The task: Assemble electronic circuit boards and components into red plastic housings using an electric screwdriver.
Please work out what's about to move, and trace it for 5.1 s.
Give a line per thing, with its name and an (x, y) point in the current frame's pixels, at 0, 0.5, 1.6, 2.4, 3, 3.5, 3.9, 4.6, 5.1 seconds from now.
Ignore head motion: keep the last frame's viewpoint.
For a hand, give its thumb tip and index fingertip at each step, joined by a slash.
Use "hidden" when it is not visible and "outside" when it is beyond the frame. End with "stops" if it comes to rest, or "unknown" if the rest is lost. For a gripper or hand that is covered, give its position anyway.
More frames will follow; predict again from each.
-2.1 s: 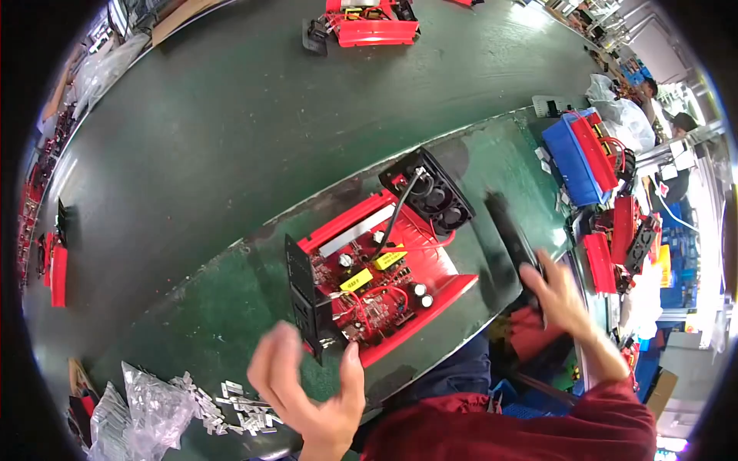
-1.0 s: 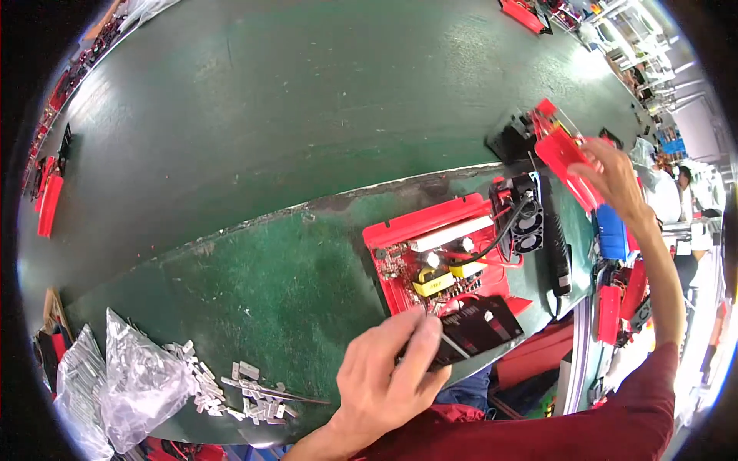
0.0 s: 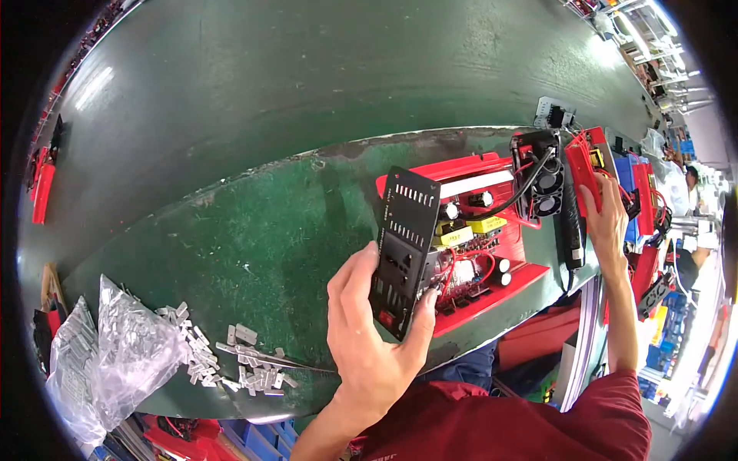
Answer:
red housing with circuit board: (467, 244) (467, 244) (467, 244) (467, 244) (467, 244) (440, 243) (445, 249) (443, 244) (442, 251)
black electric screwdriver: (571, 213) (571, 213) (571, 213) (569, 224) (447, 373) (443, 370) (452, 385) (448, 385) (514, 331)
black vented socket panel: (404, 251) (431, 270) (431, 270) (431, 270) (431, 270) (431, 270) (431, 270) (431, 270) (400, 302)
black twin-fan panel: (540, 175) (540, 175) (540, 175) (540, 175) (540, 175) (540, 175) (540, 175) (540, 175) (520, 173)
left hand: (421, 302)/(369, 251) (400, 354)/(389, 334) (373, 370)/(368, 358) (190, 376)/(190, 359) (425, 294)/(415, 282) (414, 286)/(407, 274) (429, 303)/(428, 291) (437, 336)/(446, 313) (466, 198)/(417, 191)
right hand: (584, 188)/(594, 176) (585, 185)/(597, 177) (588, 204)/(605, 186) (559, 263)/(578, 241) (446, 408)/(453, 373) (445, 405)/(445, 371) (473, 373)/(428, 405) (474, 381)/(425, 402) (525, 364)/(505, 351)

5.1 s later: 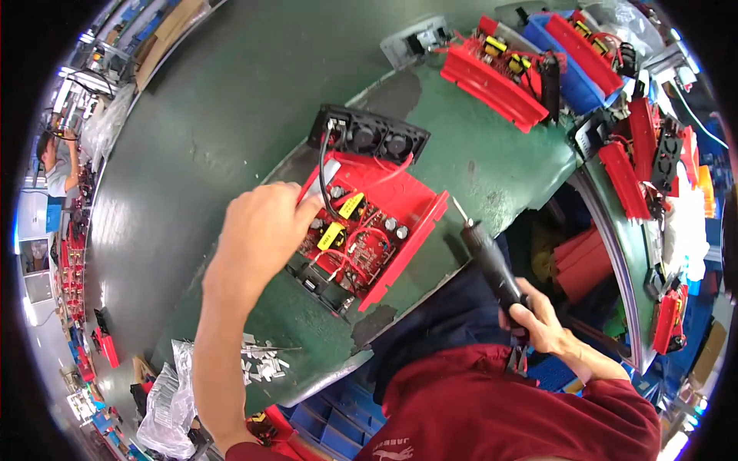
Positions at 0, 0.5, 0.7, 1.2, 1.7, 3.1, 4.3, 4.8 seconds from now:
red housing with circuit board: (363, 230) (371, 226) (360, 232) (349, 231) (325, 247) (338, 232) stops
black electric screwdriver: (496, 271) (498, 165) (498, 165) (498, 165) (498, 165) (498, 165) (498, 165) (482, 164)
metal tweezers: (272, 348) hidden hidden hidden hidden hidden (314, 315) (282, 301)
black vented socket panel: (321, 286) (446, 203) (433, 209) (418, 195) (378, 189) (378, 181) stops
black twin-fan panel: (369, 135) (302, 285) (311, 309) (293, 276) (290, 169) (260, 195) stops
left hand: (309, 195)/(288, 208) (246, 258)/(279, 306) (257, 250)/(269, 273) (282, 282)/(277, 264) (287, 201)/(266, 142) (235, 384)/(238, 372) (311, 315)/(302, 304) (277, 295)/(268, 287)
right hand: (508, 306)/(496, 295) (414, 293)/(402, 269) (397, 297)/(379, 273) (391, 291)/(373, 279) (388, 284)/(368, 275) (253, 345)/(239, 329) (382, 291)/(371, 282) (495, 194)/(505, 161)

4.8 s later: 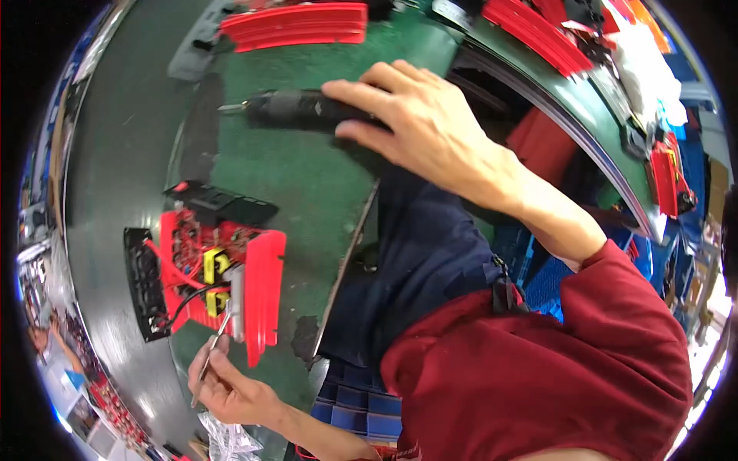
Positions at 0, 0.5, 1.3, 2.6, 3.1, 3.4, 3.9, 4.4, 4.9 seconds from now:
red housing with circuit board: (221, 274) (221, 274) (221, 274) (221, 274) (226, 263) (225, 256) (224, 272) stops
black electric screwdriver: (317, 111) (370, 306) (366, 315) (412, 302) (413, 304) (425, 275) (398, 279) (383, 280) (387, 279)
metal tweezers: (211, 357) (194, 337) (211, 333) (216, 352) (287, 333) (296, 286) (234, 374) stops
left hand: (206, 354)/(199, 349) (201, 321)/(191, 317) (220, 310)/(212, 308) (209, 336)/(205, 319) (277, 307)/(255, 291) (283, 298)/(256, 281) (237, 388)/(234, 389) (235, 382)/(233, 382) (235, 388)/(228, 386)
right hand: (352, 134)/(340, 89) (405, 335)/(392, 292) (392, 293)/(397, 330) (428, 316)/(429, 326) (424, 286)/(422, 323) (427, 253)/(417, 311) (419, 273)/(406, 281) (413, 276)/(398, 279) (418, 278)/(401, 276)

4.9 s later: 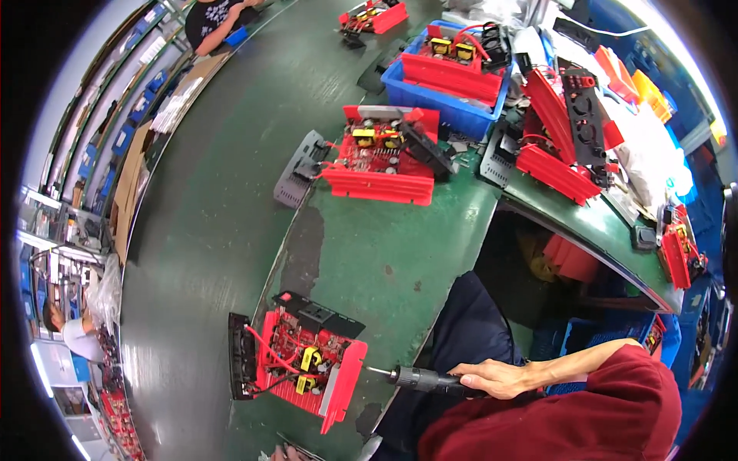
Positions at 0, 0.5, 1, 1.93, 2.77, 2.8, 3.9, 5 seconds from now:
red housing with circuit board: (307, 363) (307, 363) (307, 363) (324, 356) (337, 351) (337, 350) (356, 354) (377, 345)
black electric screwdriver: (434, 380) (429, 393) (399, 411) (439, 410) (446, 410) (446, 409) (454, 412) (456, 414)
black vented socket panel: (319, 315) (319, 315) (319, 315) (319, 315) (319, 315) (319, 315) (319, 315) (363, 287)
left hand: (285, 451)/(277, 448) (265, 439)/(262, 437) (287, 405)/(286, 398) (331, 404)/(327, 397) (340, 420)/(330, 398) (343, 419)/(331, 396) (343, 414)/(326, 397) (349, 416)/(330, 401)
right hand: (458, 379)/(445, 378) (457, 395)/(445, 389) (433, 413)/(424, 404) (450, 396)/(456, 423) (454, 407)/(452, 417) (455, 407)/(452, 416) (469, 437)/(464, 420) (452, 399)/(444, 432)

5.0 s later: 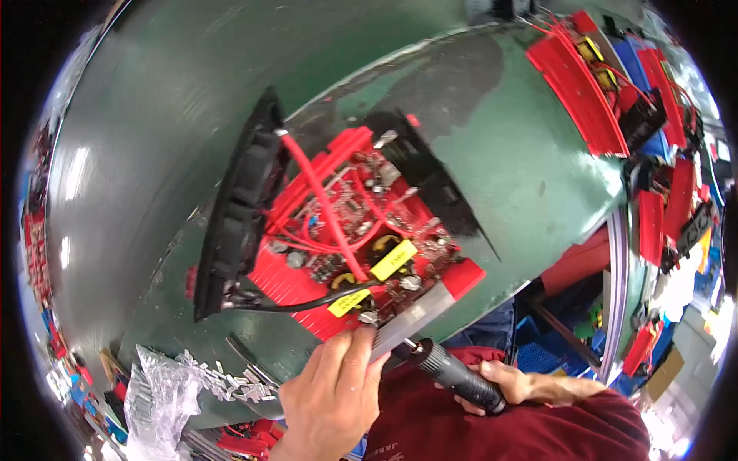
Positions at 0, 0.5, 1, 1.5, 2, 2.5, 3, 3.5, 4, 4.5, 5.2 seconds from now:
red housing with circuit board: (363, 242) (115, 167) stops
red housing with circuit board: (582, 83) (582, 83) (575, 96) (371, 249) (357, 242) (342, 237) (349, 239) (357, 244) (349, 245) (364, 249) (364, 249)
red housing with circuit board: hidden hidden hidden hidden outside (578, 65) (574, 111) stops
black electric screwdriver: (459, 377) (446, 347) (491, 324) (545, 173) (515, 131) (515, 131) (515, 131) (515, 131) (515, 131) (515, 131) (514, 279)
black vented socket panel: (432, 179) (121, 121) stops
left hand: (371, 363)/(359, 338) (257, 136)/(240, 75) (536, 124)/(545, 101) (380, 318)/(373, 309) (371, 325)/(361, 326) (333, 339)/(313, 327) (345, 349)/(328, 336) (348, 353)/(345, 342) (322, 330)/(310, 334) (220, 371)/(213, 367) (268, 359)/(257, 347)
right hand: (476, 364)/(433, 390) (484, 345)/(450, 343) (522, 336)/(489, 322) (566, 218)/(547, 195) outside (562, 97)/(576, 83) (531, 238)/(545, 225) (444, 309)/(430, 306) (442, 299)/(431, 289) (570, 201)/(584, 173) (506, 324)/(531, 280)

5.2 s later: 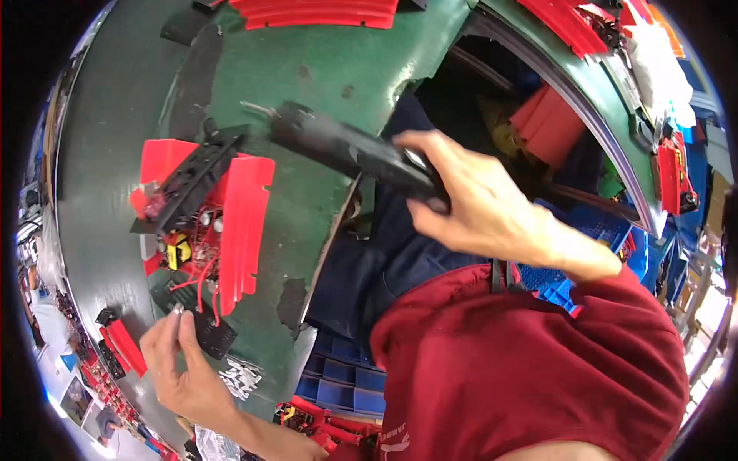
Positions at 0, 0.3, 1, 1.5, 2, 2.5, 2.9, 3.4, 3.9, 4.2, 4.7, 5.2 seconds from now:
red housing with circuit board: (208, 221) (208, 221) (213, 223) (193, 212) (203, 220) (206, 215) (205, 213) (201, 210) (208, 222) stops
black electric screwdriver: (360, 156) (354, 289) (339, 293) (347, 281) (382, 279) (388, 273) (381, 276) (361, 274) (447, 228) (392, 253) (345, 284) (329, 290)
left hand: (179, 321)/(169, 314) (195, 266)/(192, 255) (203, 266)/(202, 254) (232, 280)/(230, 248) (261, 294)/(229, 256) (269, 289)/(237, 248) (271, 290)/(239, 247) (272, 287)/(240, 245) (223, 354)/(211, 346) (237, 363)/(227, 359) (226, 362)/(220, 362) (180, 348)/(173, 340)
right hand: (405, 210)/(395, 145) (389, 319)/(374, 276) (368, 280)/(359, 296) (393, 258)/(388, 301) (425, 254)/(417, 280) (431, 249)/(417, 270) (425, 256)/(417, 275) (409, 252)/(415, 291) (474, 254)/(470, 231) (431, 242)/(423, 244) (391, 289)/(374, 271) (371, 296)/(359, 279)

